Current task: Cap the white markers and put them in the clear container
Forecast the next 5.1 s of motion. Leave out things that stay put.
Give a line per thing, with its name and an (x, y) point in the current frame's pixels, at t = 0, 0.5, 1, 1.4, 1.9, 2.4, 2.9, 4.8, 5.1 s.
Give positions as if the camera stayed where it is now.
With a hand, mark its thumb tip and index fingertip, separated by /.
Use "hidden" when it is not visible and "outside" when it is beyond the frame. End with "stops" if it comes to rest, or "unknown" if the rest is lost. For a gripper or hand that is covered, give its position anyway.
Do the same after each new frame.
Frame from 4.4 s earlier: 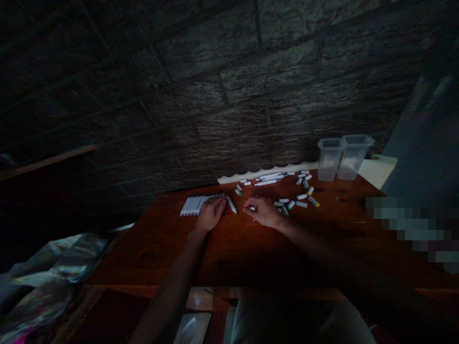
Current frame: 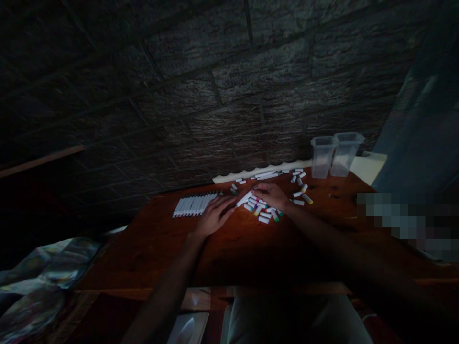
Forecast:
white marker: (244, 199) (243, 205) (238, 202) (229, 211) (223, 202) (222, 200) (223, 200) (223, 200) hidden
white marker: hidden hidden hidden hidden (270, 178) (270, 178) (270, 178) (265, 188) (258, 186)
left hand: (233, 210)/(238, 199) (237, 214)/(244, 204) (238, 213)/(244, 208) (231, 208)/(235, 208) (227, 205)/(228, 205) (228, 205)/(228, 202) stops
right hand: (252, 192)/(251, 194) (251, 193)/(247, 189) (259, 191)/(255, 191) (260, 191)/(256, 191) (260, 191)/(256, 192) (260, 192)/(256, 193) (260, 192)/(255, 194) (273, 189)/(272, 187) (269, 187)/(263, 184)

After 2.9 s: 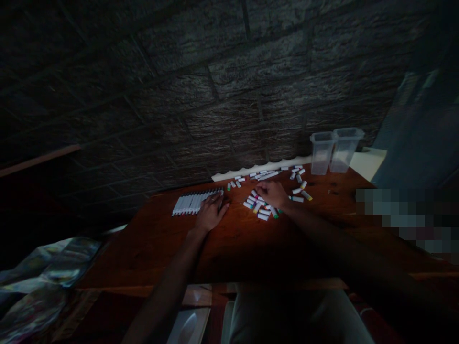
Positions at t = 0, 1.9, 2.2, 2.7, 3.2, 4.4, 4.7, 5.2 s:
white marker: (268, 176) (263, 185) (256, 183) (238, 201) (240, 200) (229, 199) (225, 199) (224, 198)
left hand: (228, 206)/(226, 198) (229, 205)/(228, 200) (229, 205)/(228, 199) (225, 205)/(228, 197) (234, 211)/(239, 204) (230, 206)/(236, 203) (227, 204)/(231, 202) (231, 208)/(232, 200)
right hand: (258, 190)/(254, 191) (272, 186)/(271, 184) (267, 184)/(261, 181) (249, 196)/(238, 196) (254, 190)/(248, 191) (256, 190)/(251, 188) stops

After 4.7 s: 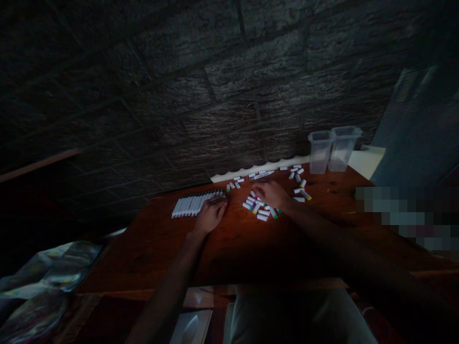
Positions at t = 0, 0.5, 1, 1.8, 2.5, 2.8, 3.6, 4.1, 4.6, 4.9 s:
white marker: (265, 174) (265, 174) (265, 174) (263, 175) (260, 178) (258, 181) (232, 201) (232, 200) (228, 200) (228, 200)
right hand: (256, 190)/(251, 189) (256, 190)/(251, 190) (257, 191)/(252, 189) (265, 182)/(264, 172) (268, 182)/(268, 175) (266, 184)/(263, 182) (236, 206)/(235, 206) (247, 195)/(245, 196) stops

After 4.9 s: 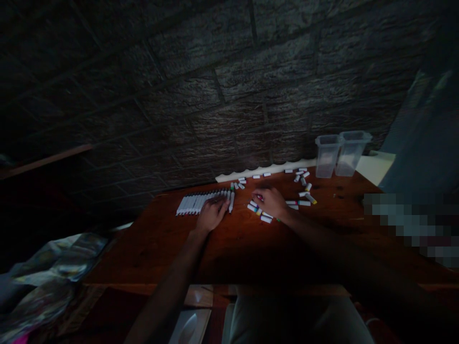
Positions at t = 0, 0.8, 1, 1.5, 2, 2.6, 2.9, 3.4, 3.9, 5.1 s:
pile of marker caps: (266, 212) (266, 212) (266, 212) (266, 212) (266, 212) (268, 200) (265, 201) (268, 199) (271, 197) (279, 191)
left hand: (229, 204)/(231, 201) (234, 208)/(237, 202) (234, 207)/(237, 201) (234, 207)/(236, 200) (234, 209)/(234, 199) (235, 211)/(235, 200) (234, 210)/(233, 201) (232, 209)/(231, 199) (233, 209)/(234, 200) (274, 198)/(265, 182)
right hand: (254, 196)/(251, 197) (254, 196)/(251, 197) (254, 196)/(251, 197) (257, 194)/(253, 195) (263, 189)/(261, 187) (252, 204)/(252, 192) (240, 189)/(231, 184) unknown

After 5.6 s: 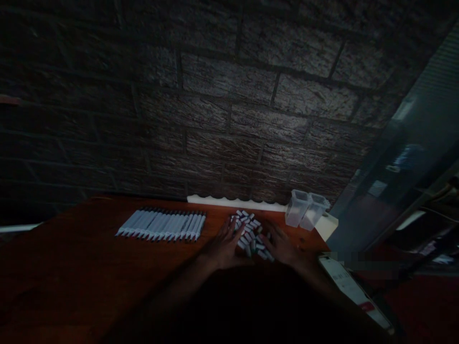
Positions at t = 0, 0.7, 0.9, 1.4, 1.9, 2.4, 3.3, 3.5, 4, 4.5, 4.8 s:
left hand: (251, 267)/(245, 224) (249, 255)/(242, 224) (242, 251)/(237, 223) (131, 219)/(129, 215) (137, 222)/(134, 220) (175, 220)/(166, 210) (234, 245)/(235, 225) (233, 243)/(235, 226) (231, 236)/(231, 229) (233, 238)/(231, 235) (236, 240)/(233, 235)
right hand: (261, 234)/(262, 221) (249, 234)/(252, 220) (254, 225)/(252, 216) (255, 231)/(254, 224) (256, 231)/(255, 229) (248, 233)/(251, 222) (256, 252)/(260, 229) (254, 246)/(255, 234) (259, 233)/(255, 233) (252, 248)/(252, 241) (254, 240)/(250, 234)

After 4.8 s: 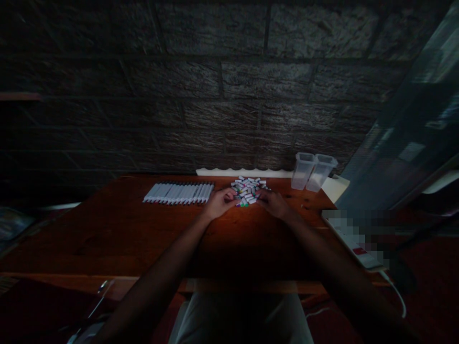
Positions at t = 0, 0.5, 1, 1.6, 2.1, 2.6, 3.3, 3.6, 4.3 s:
white marker: (210, 191) (213, 190) (216, 189) (217, 179) (225, 185) (227, 188) (229, 191) stops
left hand: (240, 201)/(237, 198) (215, 193)/(211, 194) (218, 192)/(216, 194) (218, 181)/(220, 181) (230, 186)/(229, 184) (231, 185)/(230, 188) (233, 188)/(232, 191) (233, 187)/(233, 188) (234, 190)/(233, 187)
right hand: (258, 201)/(254, 196) (257, 199)/(255, 200) (258, 199)/(255, 200) (241, 214)/(238, 207) (265, 202)/(270, 186) (279, 190)/(284, 187) (267, 196)/(265, 194) (265, 195)/(263, 194) (257, 203)/(256, 201)

